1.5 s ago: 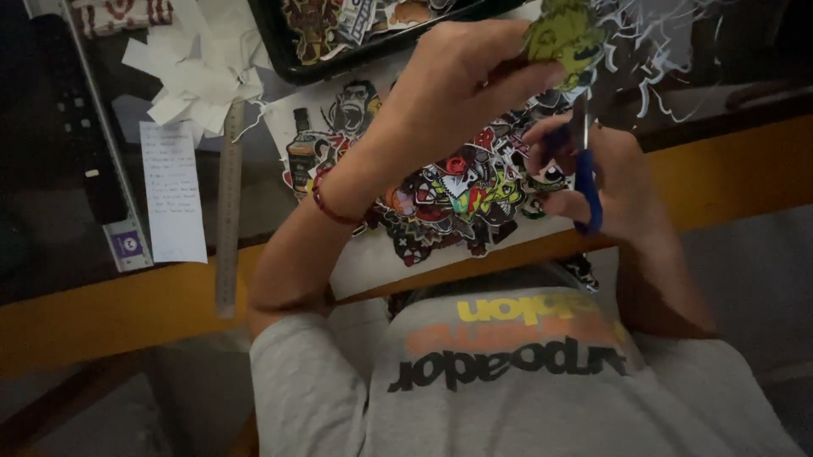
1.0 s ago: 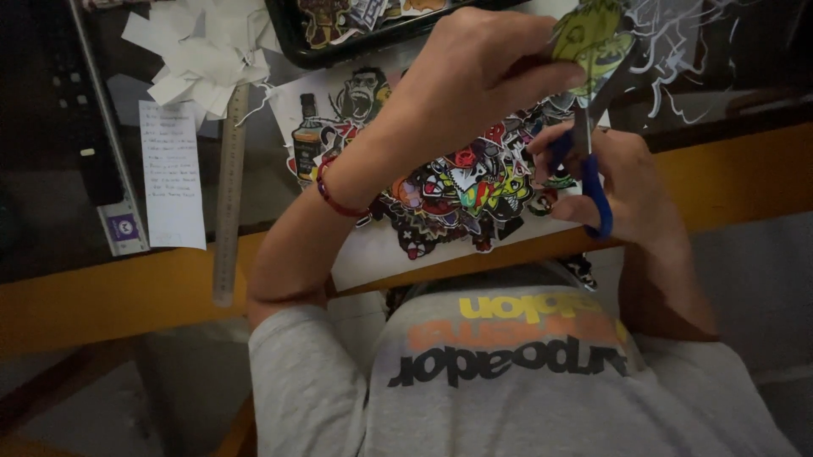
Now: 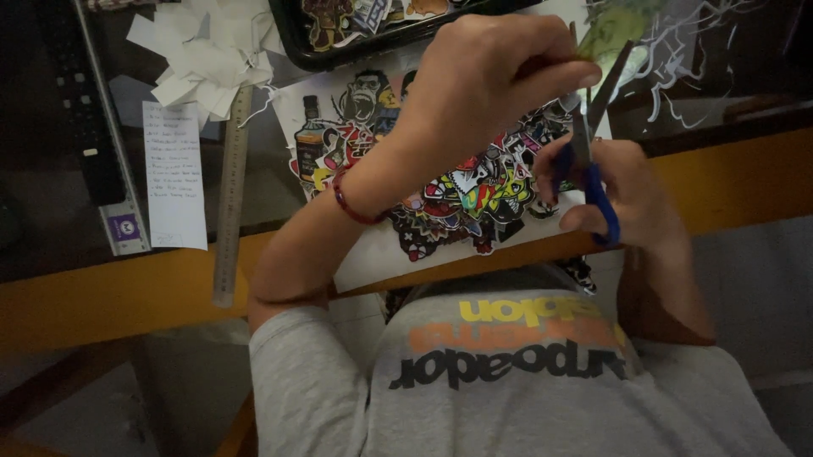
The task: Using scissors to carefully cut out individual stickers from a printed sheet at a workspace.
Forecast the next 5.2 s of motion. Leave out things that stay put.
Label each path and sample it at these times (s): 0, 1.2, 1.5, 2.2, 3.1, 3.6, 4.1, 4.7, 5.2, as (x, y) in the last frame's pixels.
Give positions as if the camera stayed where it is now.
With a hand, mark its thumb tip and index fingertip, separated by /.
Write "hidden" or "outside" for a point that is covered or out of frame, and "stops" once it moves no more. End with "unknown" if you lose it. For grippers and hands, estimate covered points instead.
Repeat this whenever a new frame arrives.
blue-handled scissors: (584, 137) (591, 134) (590, 134) (615, 134) (638, 128) (636, 136) (638, 132) (649, 127) (632, 133)
green cartoon face sticker: (614, 36) (661, 48) (665, 39) (621, 41) (621, 111) (617, 106) (623, 110) (613, 104) (610, 108)
left hand: (592, 69)/(561, 78) (605, 79)/(574, 84) (606, 77)/(575, 88) (608, 86)/(575, 107) (620, 111)/(575, 123) (615, 105)/(564, 117) (618, 107)/(568, 122) (613, 103)/(572, 117) (606, 109)/(569, 123)
right hand: (557, 225)/(538, 181) (555, 226)/(543, 169) (545, 216)/(544, 172) (576, 221)/(559, 170) (595, 213)/(570, 170) (617, 223)/(577, 176) (609, 220)/(580, 181) (613, 204)/(584, 162) (603, 218)/(574, 158)

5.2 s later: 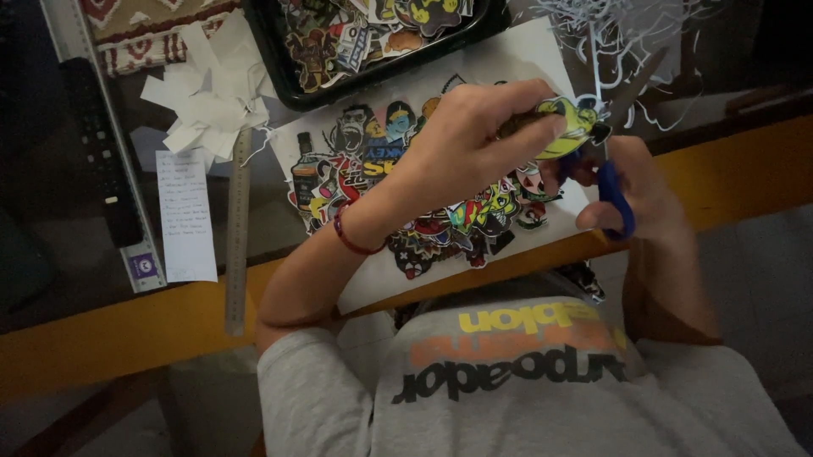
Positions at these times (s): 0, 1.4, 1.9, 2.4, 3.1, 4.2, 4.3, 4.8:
blue-handled scissors: (601, 140) (599, 143) (662, 105) (658, 118) (571, 145) (570, 148) (567, 148) (563, 146)
green cartoon face sticker: (563, 122) (562, 122) (562, 132) (574, 95) (540, 75) (563, 72) (567, 68) (603, 76)
left hand: (558, 123)/(529, 138) (557, 121)/(524, 135) (557, 131)/(527, 133) (558, 122)/(542, 130) (528, 93)/(476, 103) (543, 83)/(519, 88) (545, 85)/(524, 88) (544, 93)/(524, 103)
right hand: (582, 223)/(551, 168) (579, 219)/(566, 190) (599, 130)/(597, 132) (591, 132)/(600, 132) (541, 222)/(539, 169) (555, 232)/(541, 188) (552, 227)/(541, 188) (542, 222)/(535, 181)

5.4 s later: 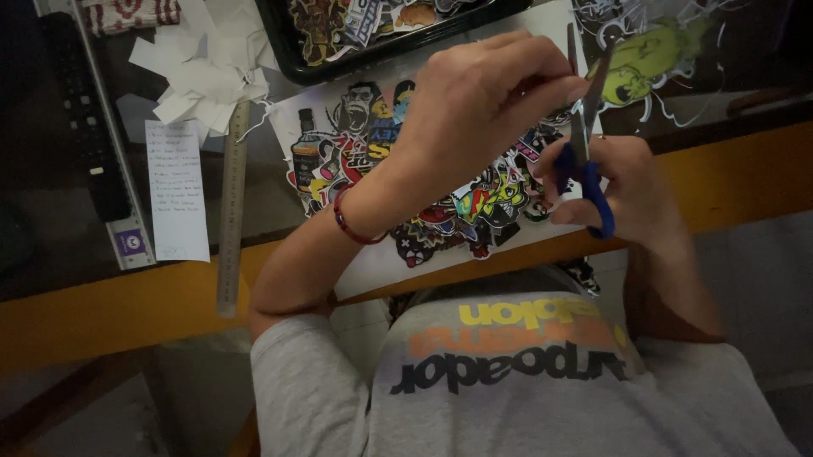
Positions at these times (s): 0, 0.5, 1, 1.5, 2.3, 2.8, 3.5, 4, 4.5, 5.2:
blue-handled scissors: (581, 137) (599, 136) (598, 137) (622, 136) (620, 140) (626, 139) (627, 135) (619, 144) (610, 143) (652, 116)
green cartoon face sticker: (645, 60) (631, 46) (600, 61) (599, 100) (597, 111) (610, 116) (594, 101) (584, 77) (586, 63) (590, 42)
left hand: (579, 81)/(554, 88) (588, 104)/(575, 115) (596, 96)/(554, 116) (605, 119)/(571, 149) (603, 131)/(564, 150) (613, 140)/(587, 161) (598, 125)/(571, 136) (584, 102)/(577, 103) (577, 87)/(547, 101) (577, 86)/(579, 80)
right hand: (550, 216)/(544, 173) (571, 219)/(547, 172) (575, 229)/(550, 174) (592, 225)/(555, 163) (590, 226)/(557, 166) (591, 220)/(556, 171) (596, 224)/(571, 182) (591, 228)/(575, 189) (580, 224)/(570, 188) (615, 187)/(593, 159)

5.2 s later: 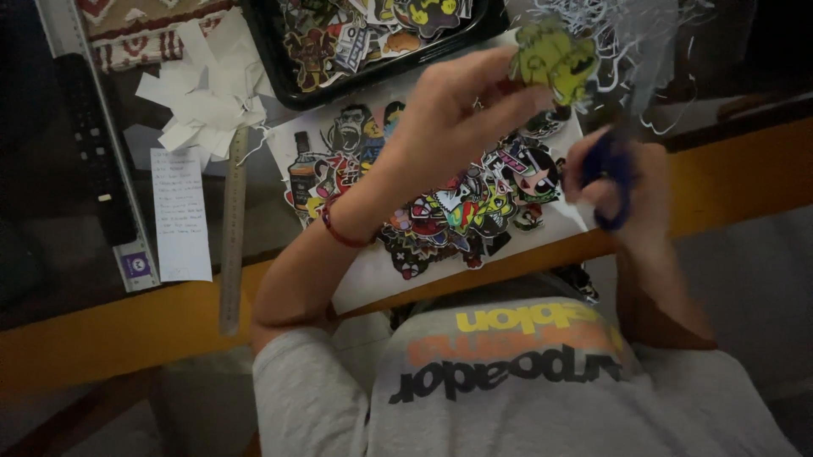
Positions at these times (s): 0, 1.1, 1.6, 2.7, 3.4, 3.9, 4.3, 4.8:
blue-handled scissors: (624, 124) (676, 113) (672, 113) (549, 158) (553, 152) stops
green cartoon face sticker: (555, 61) (563, 90) (562, 97) (567, 69) (571, 79) stops
left hand: (547, 101)/(549, 95) (545, 110)/(511, 116) (540, 114)/(527, 115) (534, 86)/(507, 93) (541, 96)/(520, 99) (540, 94)/(516, 101) stops
right hand: (594, 192)/(574, 167) (572, 121)/(625, 96) (568, 124)/(613, 99) (528, 234)/(513, 191) (533, 233)/(515, 186) (534, 233)/(514, 185) (530, 235)/(520, 191) (532, 228)/(522, 187)

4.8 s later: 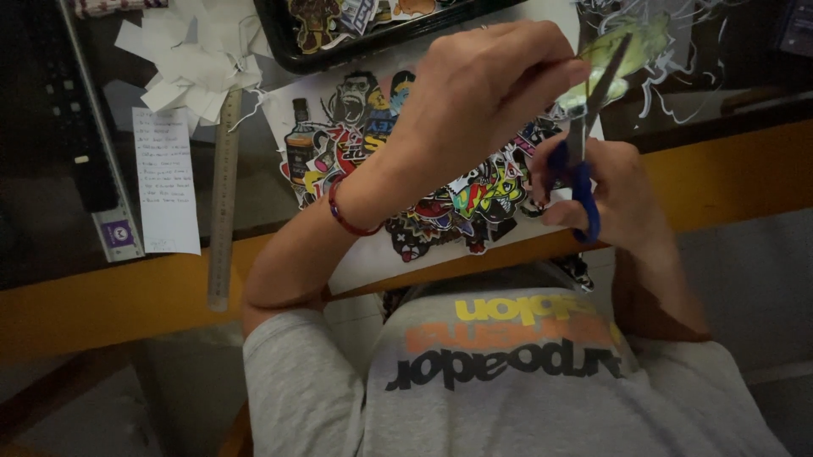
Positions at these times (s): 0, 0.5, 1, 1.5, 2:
blue-handled scissors: (578, 137) (610, 132) (614, 133) (616, 132) (638, 94)
green cartoon face sticker: (616, 56) (594, 82) (602, 98) (605, 98) (588, 75)
left hand: (581, 70)/(547, 82) (602, 120)/(554, 135) (594, 98)/(531, 113) (597, 99)/(542, 117) (580, 76)/(563, 84)
right hand: (545, 217)/(535, 172) (579, 216)/(554, 167) (582, 215)/(552, 160) (588, 216)/(558, 166) (592, 150)/(581, 143)

